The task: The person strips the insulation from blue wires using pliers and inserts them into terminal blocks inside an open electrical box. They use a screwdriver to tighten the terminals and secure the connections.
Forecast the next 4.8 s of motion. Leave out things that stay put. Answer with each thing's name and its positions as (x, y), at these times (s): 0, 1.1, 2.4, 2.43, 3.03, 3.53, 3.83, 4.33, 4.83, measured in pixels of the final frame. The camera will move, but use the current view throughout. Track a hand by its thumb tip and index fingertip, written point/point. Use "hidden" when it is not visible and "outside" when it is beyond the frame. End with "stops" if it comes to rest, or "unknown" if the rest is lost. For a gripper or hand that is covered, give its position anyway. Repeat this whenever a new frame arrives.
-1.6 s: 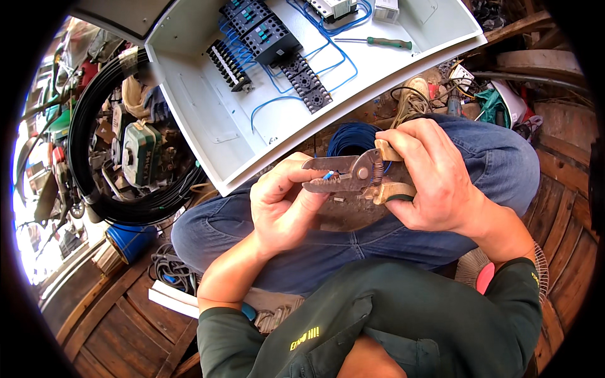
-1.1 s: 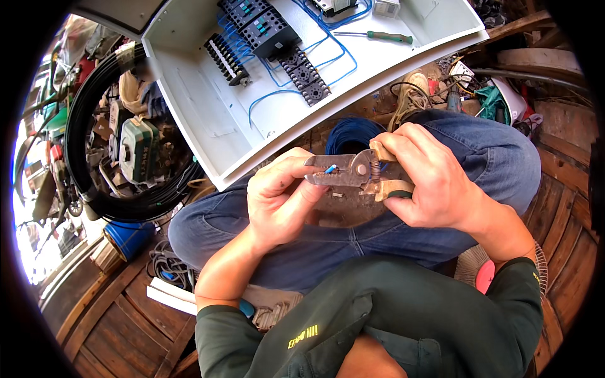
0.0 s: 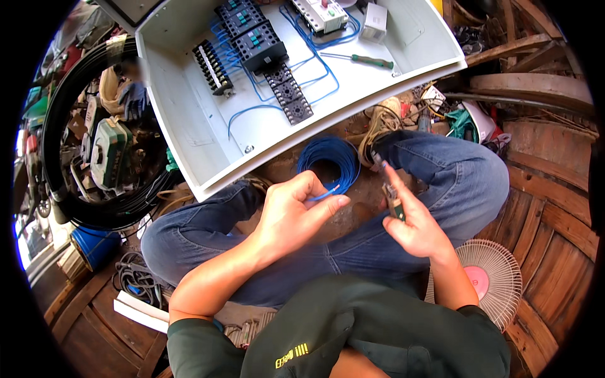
wire stripper pliers with tan and green handles: (390, 197) (331, 87) (323, 82) stops
green-handled screwdriver: (367, 60) (367, 60) (382, 26) (363, 35) outside hidden hidden hidden hidden
long blue wire: (323, 196) (326, 220) (93, 45) (86, 22) outside (319, 60) (313, 60) (323, 57) (331, 46)
left hand: (342, 201)/(320, 204) (327, 246)/(323, 233) unknown
right hand: (388, 223)/(386, 165) (349, 108)/(337, 84) (331, 0)/outside (299, 15)/(286, 10) outside outside outside outside outside

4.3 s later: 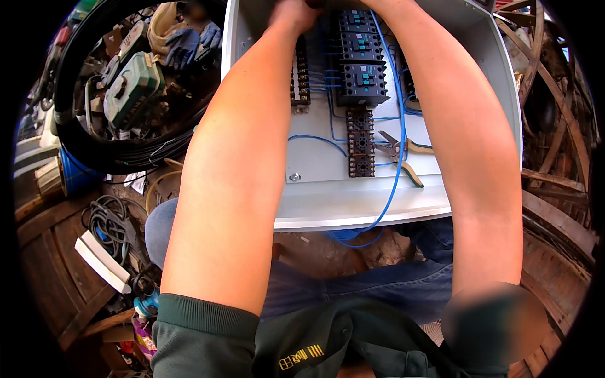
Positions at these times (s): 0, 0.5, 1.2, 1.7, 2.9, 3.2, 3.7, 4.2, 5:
long blue wire: (403, 118) (416, 113) (407, 116) (412, 110) (384, 120) (376, 118) (381, 117) (393, 113) (382, 108)
left hand: (322, 11)/(315, 6) (307, 20)/(311, 15) (309, 36)/(311, 32) (311, 21)/(309, 19) (357, 143)/(315, 103) (354, 143)/(321, 93) (354, 146)/(324, 88) (352, 160)/(326, 99) (329, 137)/(315, 113)
right hand: outside outside outside (343, 3)/outside (331, 14)/(327, 11) (327, 14)/(324, 11) (323, 19)/(321, 18) stops

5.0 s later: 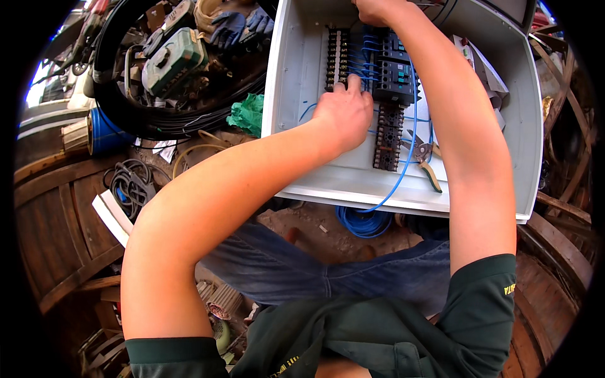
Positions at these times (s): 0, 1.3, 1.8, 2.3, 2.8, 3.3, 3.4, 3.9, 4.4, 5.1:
green-handled screwdriver: hidden hidden hidden hidden hidden hidden hidden hidden (525, 154) (393, 130)
long blue wire: (416, 109) (413, 115) (407, 118) (403, 115) (402, 116) (397, 118) (398, 118) (405, 117) (376, 114) (369, 126)
left hand: (363, 128)/(353, 104) (359, 103)/(347, 84) (344, 92)/(350, 74) (353, 86)/(353, 71) (354, 107)/(344, 96) (354, 106)/(350, 96) (354, 100)/(348, 96) (345, 102)/(336, 93) (359, 116)/(358, 111) (350, 135)/(350, 125)
right hand: (370, 17)/(368, 15) (366, 17)/(365, 14) (363, 17)/(363, 13) (362, 18)/(362, 15) (368, 19)/(368, 16) (366, 20)/(365, 17) (365, 21)/(365, 17) (372, 7)/(383, 3) (496, 142)/(496, 128) (391, 135)/(386, 127)

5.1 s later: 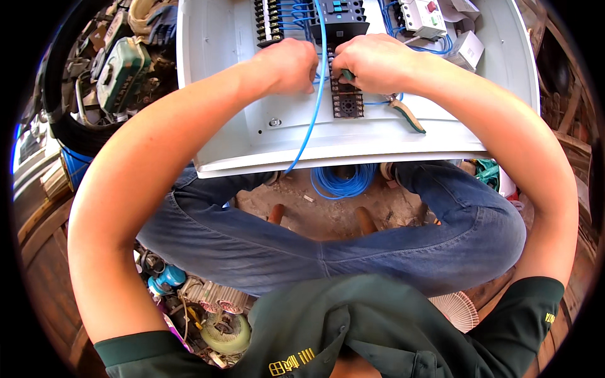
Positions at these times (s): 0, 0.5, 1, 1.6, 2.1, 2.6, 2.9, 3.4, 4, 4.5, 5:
green-handled screwdriver: (351, 74) (348, 67) (351, 79) (349, 78) (336, 70) (353, 80) (361, 94) (361, 92) (380, 80) (375, 82) (375, 83)
long blue wire: (322, 76) (343, 88) (326, 93) (317, 92) (320, 79) (316, 69) (323, 67) (339, 83) (336, 82) (344, 83) (350, 82)
left hand: (303, 91)/(301, 80) (304, 75)/(304, 68) (302, 76)/(299, 68) (304, 72)/(302, 69) (305, 69)/(303, 61) (302, 90)/(311, 76) (303, 103)/(307, 87) (305, 116)/(304, 106) (308, 109)/(307, 109) (303, 105)/(306, 106) (302, 101)/(307, 101)
right hand: (350, 80)/(343, 73) (353, 72)/(339, 68) (360, 79)/(352, 80) (357, 78)/(346, 81) (330, 73)/(323, 64) (333, 91)/(326, 86) (334, 109)/(325, 102) (350, 100)/(354, 80) (351, 94)/(363, 81) (347, 99)/(364, 86) (348, 102)/(360, 86)

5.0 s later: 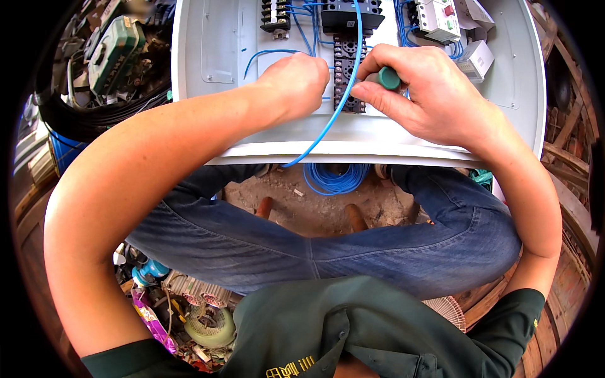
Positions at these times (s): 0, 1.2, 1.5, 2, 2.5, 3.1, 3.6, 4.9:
green-handled screwdriver: (389, 78) (349, 82) (349, 80) (347, 81) (345, 82) (352, 84) hidden hidden
long blue wire: (354, 76) (343, 81) (334, 82) (336, 83) (337, 80) (346, 80) (338, 81) (352, 80)
left hand: (302, 92)/(306, 92) (316, 81)/(319, 80) (319, 83)/(326, 81) (327, 83)/(328, 80) (325, 84)/(330, 81) (331, 88)/(334, 84) (328, 92)/(324, 89) (330, 90)/(332, 86)
right hand: (359, 96)/(371, 80) (354, 86)/(335, 63) (355, 89)/(353, 71) (359, 85)/(349, 66) (372, 80)/(340, 67) (366, 91)/(350, 68) (377, 93)/(355, 76) (359, 97)/(372, 90)

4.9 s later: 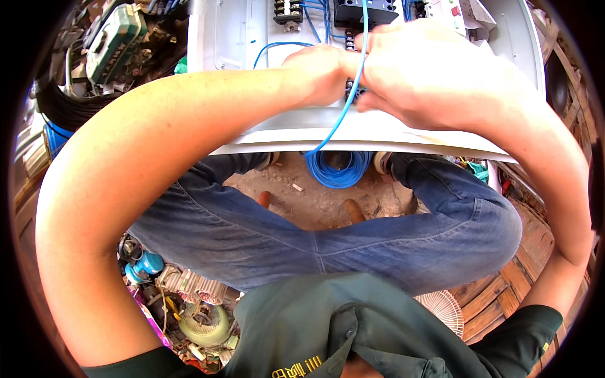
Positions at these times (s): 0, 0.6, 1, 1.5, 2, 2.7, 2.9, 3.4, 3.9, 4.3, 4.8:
green-handled screwdriver: hidden (372, 79) (453, 82) (446, 110) stops
long blue wire: (359, 74) (362, 69) (343, 40) (353, 40) (353, 25) (359, 36) (375, 41) (410, 36) (399, 40) (399, 36) (409, 49)
left hand: (338, 82)/(339, 79) (331, 80)/(332, 75) (262, 52)/(266, 45) (321, 51)/(317, 58) (333, 56)/(324, 34) outside outside outside outside outside outside
right hand: (373, 87)/(386, 81) (394, 76)/(385, 70) (475, 87)/(462, 74) (382, 12)/outside outside outside outside outside outside outside outside

